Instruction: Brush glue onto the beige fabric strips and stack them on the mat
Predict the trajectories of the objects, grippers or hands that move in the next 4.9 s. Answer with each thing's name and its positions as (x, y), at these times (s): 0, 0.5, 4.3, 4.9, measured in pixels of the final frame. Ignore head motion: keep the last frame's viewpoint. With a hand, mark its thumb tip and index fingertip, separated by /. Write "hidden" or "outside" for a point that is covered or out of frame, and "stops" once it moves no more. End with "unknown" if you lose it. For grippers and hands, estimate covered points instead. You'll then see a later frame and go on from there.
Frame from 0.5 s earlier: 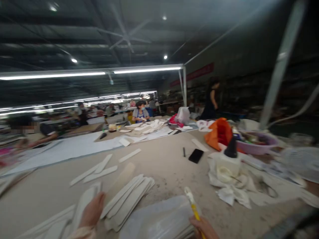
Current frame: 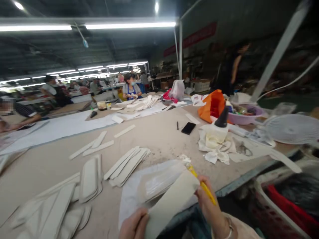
yellow glue brush: (200, 181) (194, 170) (198, 153) (187, 158)
off-white rounded strip: (171, 203) (167, 183) (183, 200) (173, 197)
beige fabric strip: (160, 182) hidden (190, 201) (177, 195)
right hand: (199, 187)/(197, 184) (186, 173)/(193, 172) (191, 159)/(197, 155) (181, 166)/(181, 164)

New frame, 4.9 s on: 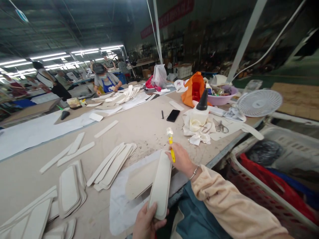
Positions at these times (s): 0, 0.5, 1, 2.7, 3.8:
yellow glue brush: (171, 145) (161, 155) (174, 145) (178, 138) (175, 144)
off-white rounded strip: (161, 185) (161, 189) (162, 182) (165, 191) (164, 187)
right hand: (166, 154)/(166, 153) (156, 167)/(159, 162) (169, 149)/(171, 147) (170, 147)/(178, 141) (166, 150)/(175, 147)

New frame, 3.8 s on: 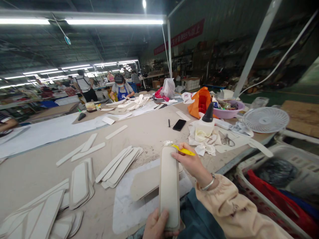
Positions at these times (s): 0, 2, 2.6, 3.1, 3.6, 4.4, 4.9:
yellow glue brush: (180, 149) (189, 168) (178, 169) (167, 170) (154, 175) (165, 171) (177, 165)
off-white rounded strip: (169, 187) (77, 183) (80, 180) stops
beige fabric strip: (169, 188) (75, 185) hidden hidden hidden hidden hidden
left hand: (169, 209)/(172, 210) (77, 172)/(75, 171) (140, 198)/(133, 180) (145, 193)/(137, 176) (144, 192)/(135, 174) (146, 194)/(137, 176) (145, 192)/(138, 176)
right hand: (172, 154)/(181, 153) (184, 170)/(185, 169) (182, 164)/(178, 167) (166, 168)/(166, 173) (152, 172)/(153, 177) (162, 169)/(163, 174) (174, 163)/(175, 168)

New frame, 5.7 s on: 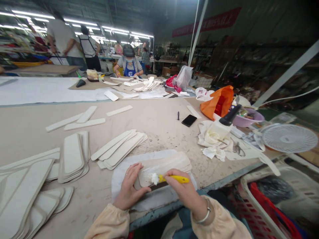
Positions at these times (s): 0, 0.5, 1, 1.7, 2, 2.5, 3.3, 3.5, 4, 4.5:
yellow glue brush: (169, 179) (163, 179) (162, 173) (185, 168) (186, 172) (182, 175) (204, 171) (187, 180) (190, 173) (189, 177)
left hand: (149, 189)/(141, 164) (150, 191)/(141, 164) (149, 188)/(142, 164) (148, 186)/(142, 165) (148, 185)/(142, 165) (147, 185)/(142, 165) (148, 185)/(142, 165) (148, 185)/(142, 165) (149, 187)/(142, 166) (150, 195)/(143, 167)
right hand: (168, 176)/(166, 182) (163, 176)/(163, 181) (162, 170)/(161, 175) (183, 167)/(179, 168) (183, 171)/(179, 170) (180, 176)/(176, 175) (199, 169)/(196, 170) (185, 179)/(181, 178) (184, 174)/(181, 173) (185, 181)/(184, 172)

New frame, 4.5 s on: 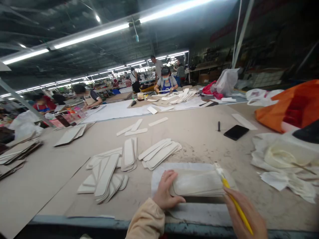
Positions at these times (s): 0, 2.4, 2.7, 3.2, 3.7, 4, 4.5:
yellow glue brush: (233, 199) (256, 198) (256, 194) (241, 174) (238, 175) (237, 173) (244, 173)
off-white rounded strip: hidden (209, 209) (207, 205) (202, 177) (197, 180) stops
right hand: (227, 202)/(224, 191) (248, 199)/(251, 198) (241, 189)/(252, 193) (230, 173)/(236, 175) (229, 175)/(231, 176) (229, 176)/(231, 174) (231, 177)/(238, 175)

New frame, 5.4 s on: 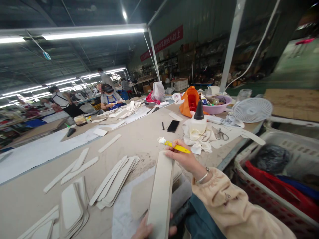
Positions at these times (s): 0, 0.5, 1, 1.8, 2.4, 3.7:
yellow glue brush: (175, 146) (181, 158) (185, 160) (185, 160) (183, 162) (166, 158)
beige fabric strip: (161, 193) (174, 202) (178, 202) (180, 205) (182, 210) (169, 211)
off-white rounded strip: (161, 193) (174, 201) (179, 201) (181, 204) (182, 209) (169, 210)
right hand: (167, 153)/(175, 149) (172, 167)/(179, 161) (177, 167)/(183, 163) (178, 164)/(184, 163) (176, 166)/(182, 164) (160, 172)/(163, 164)

